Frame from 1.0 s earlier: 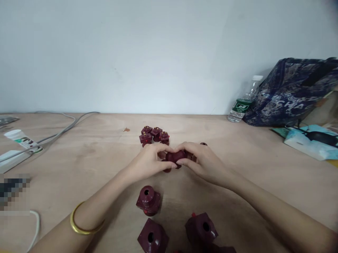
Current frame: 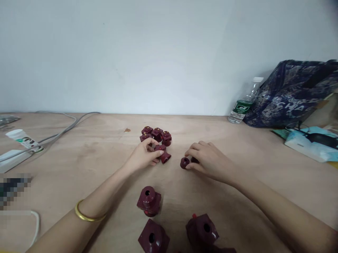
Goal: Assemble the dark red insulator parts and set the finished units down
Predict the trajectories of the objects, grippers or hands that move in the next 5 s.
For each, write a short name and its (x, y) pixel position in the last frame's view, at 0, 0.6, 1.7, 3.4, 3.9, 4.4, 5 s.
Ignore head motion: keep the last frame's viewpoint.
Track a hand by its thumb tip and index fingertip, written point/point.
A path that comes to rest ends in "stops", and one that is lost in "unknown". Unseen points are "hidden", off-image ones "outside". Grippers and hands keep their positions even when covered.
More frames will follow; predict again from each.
left hand: (165, 150)/(160, 147) (156, 142)/(154, 137) (164, 150)/(159, 136) (148, 144)/(140, 134) (176, 179)/(175, 165) (173, 188)/(170, 172) (146, 151)/(139, 138)
right hand: (186, 164)/(186, 160) (152, 197)/(150, 193) (187, 168)/(182, 163) unknown

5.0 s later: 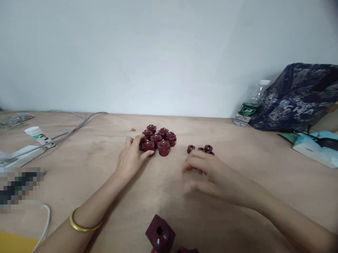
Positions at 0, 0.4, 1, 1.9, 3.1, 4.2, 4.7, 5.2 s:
dark red square socket base: (161, 235) (161, 235) (161, 235) (161, 235) (170, 176) (172, 166) stops
dark red round cap: (160, 232) (160, 232) (160, 232) (160, 232) (183, 168) (196, 170) stops
dark red square socket base: hidden hidden (170, 172) (161, 165) (156, 151) stops
dark red round cap: hidden hidden (182, 166) (198, 161) stops
left hand: (152, 150)/(145, 137) (178, 173)/(180, 166) (176, 179)/(179, 166) (164, 161)/(159, 154) (183, 184)/(176, 159) (178, 170)/(178, 157) (179, 170)/(178, 157) (183, 173)/(176, 159)

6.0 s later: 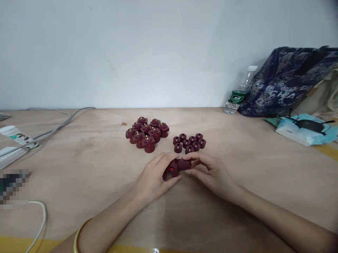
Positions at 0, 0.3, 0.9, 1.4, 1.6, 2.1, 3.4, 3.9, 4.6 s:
dark red square socket base: (171, 169) (174, 171) (173, 171) (172, 172) (176, 174) (172, 170) (185, 211) stops
dark red round cap: (184, 164) (185, 166) (186, 166) (186, 165) (187, 168) (186, 167) (187, 207) stops
dark red square socket base: (148, 144) (148, 144) (148, 144) (148, 144) (148, 144) (148, 144) (166, 159) (171, 159) (174, 163)
dark red round cap: (190, 150) (190, 150) (190, 150) (190, 150) (190, 150) hidden (190, 150) (185, 153) (187, 158)
left hand: (179, 176)/(182, 158) (178, 176)/(182, 159) (180, 176)/(186, 160) (181, 178)/(184, 157) (182, 178)/(188, 159) (181, 180)/(181, 152) (171, 160)/(165, 151) (183, 165)/(179, 150) (184, 168)/(180, 154)
right hand: (188, 171)/(183, 160) (185, 167)/(185, 166) (185, 171)/(182, 164) (187, 171)/(180, 160) (187, 167)/(182, 170) (187, 169)/(183, 160) (194, 154)/(188, 147) (192, 157)/(185, 149) (190, 160)/(183, 143)

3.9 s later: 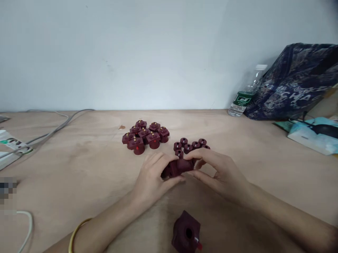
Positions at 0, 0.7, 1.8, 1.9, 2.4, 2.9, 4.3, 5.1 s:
dark red square socket base: (170, 169) (173, 174) (195, 212) stops
dark red round cap: (185, 165) (187, 171) (199, 207) stops
dark red square socket base: (137, 145) (137, 145) (142, 146) (151, 155) (161, 169) (164, 168) (156, 217) (156, 217)
dark red round cap: (179, 154) (179, 154) (181, 160) (182, 160) (176, 164) (177, 165) (154, 213) (154, 213)
dark red square socket base: (154, 140) (154, 140) (154, 140) (154, 140) (154, 140) (154, 140) (165, 155) (169, 162)
left hand: (183, 177)/(179, 160) (185, 181)/(180, 165) (149, 151)/(143, 142) (161, 160)/(153, 149) (175, 177)/(171, 158) (176, 179)/(173, 159) (169, 160)/(172, 146) (175, 166)/(177, 154)
right hand: (193, 169)/(185, 159) (191, 173)/(184, 152) (191, 160)/(175, 156) (189, 159)/(178, 156) (187, 166)/(175, 157) (180, 169)/(180, 163) (188, 156)/(179, 149) (181, 162)/(176, 139)

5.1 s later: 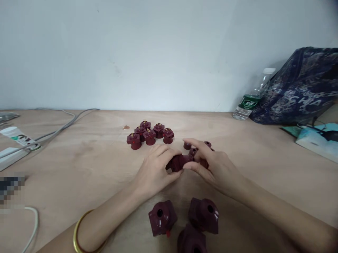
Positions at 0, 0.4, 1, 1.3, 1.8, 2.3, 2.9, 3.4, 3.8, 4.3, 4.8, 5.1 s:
dark red square socket base: (175, 164) (187, 185) (188, 205) stops
dark red round cap: (186, 161) (189, 178) (190, 199) stops
dark red square socket base: (150, 137) (150, 137) (158, 145) (171, 157) (173, 162) (175, 163) (212, 201) stops
dark red round cap: hidden (193, 153) (193, 159) (188, 151) (186, 158) (189, 161) (216, 195) stops
dark red square socket base: (168, 136) (168, 136) (168, 136) (168, 136) (168, 136) (168, 136) (169, 135) (172, 154) (175, 156) (179, 159) (185, 185) (185, 185)
dark red round cap: hidden (203, 156) hidden hidden hidden hidden (204, 155) (193, 149) (188, 154) (190, 157) (188, 177) (188, 177)
left hand: (181, 167)/(183, 156) (191, 190)/(193, 177) (162, 145)/(159, 138) (180, 163)/(175, 149) (184, 168)/(181, 154) (189, 169)/(186, 155) (179, 142)/(174, 135) (182, 161)/(175, 147) (185, 164)/(180, 148) (186, 167)/(183, 150) (180, 154)/(185, 155) (168, 132)/(164, 123)
right hand: (187, 164)/(183, 141) (202, 143)/(198, 136) (195, 159)/(189, 157) (195, 155)/(185, 145) (187, 161)/(185, 156) (191, 153)/(188, 133) (210, 157)/(199, 151) (198, 155)/(190, 147) (191, 160)/(185, 149) (192, 155)/(185, 139) (202, 140)/(194, 135) (195, 148)/(183, 146)

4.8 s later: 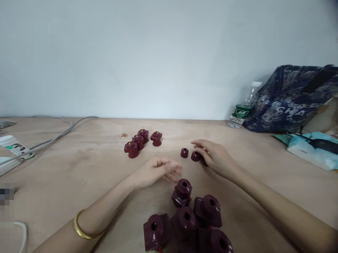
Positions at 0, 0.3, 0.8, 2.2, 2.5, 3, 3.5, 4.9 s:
dark red square socket base: (156, 138) (160, 138) (168, 161) (154, 207) stops
dark red round cap: (184, 153) (185, 156) (184, 160) (153, 201) stops
dark red square socket base: (132, 149) (132, 149) (132, 149) (132, 149) (160, 159) (169, 167) (168, 162) (183, 196)
dark red round cap: (196, 156) hidden hidden (199, 159) (190, 151) (183, 164) (171, 158) (184, 187)
dark red square socket base: (138, 142) (138, 142) (138, 142) (138, 142) (138, 142) (138, 142) (138, 142) (170, 163)
left hand: (176, 163)/(181, 164) (165, 140)/(161, 132) (178, 168)/(175, 154) (135, 152)/(125, 143) (165, 163)/(162, 154) (179, 176)/(178, 161) (174, 167)/(172, 157) (181, 170)/(179, 155)
right hand: (197, 148)/(190, 144) (192, 156)/(180, 154) (190, 161)/(180, 153) (202, 161)/(192, 159) (194, 156)/(187, 148) (183, 164)/(187, 165) (189, 156)/(186, 139) (190, 162)/(183, 155)

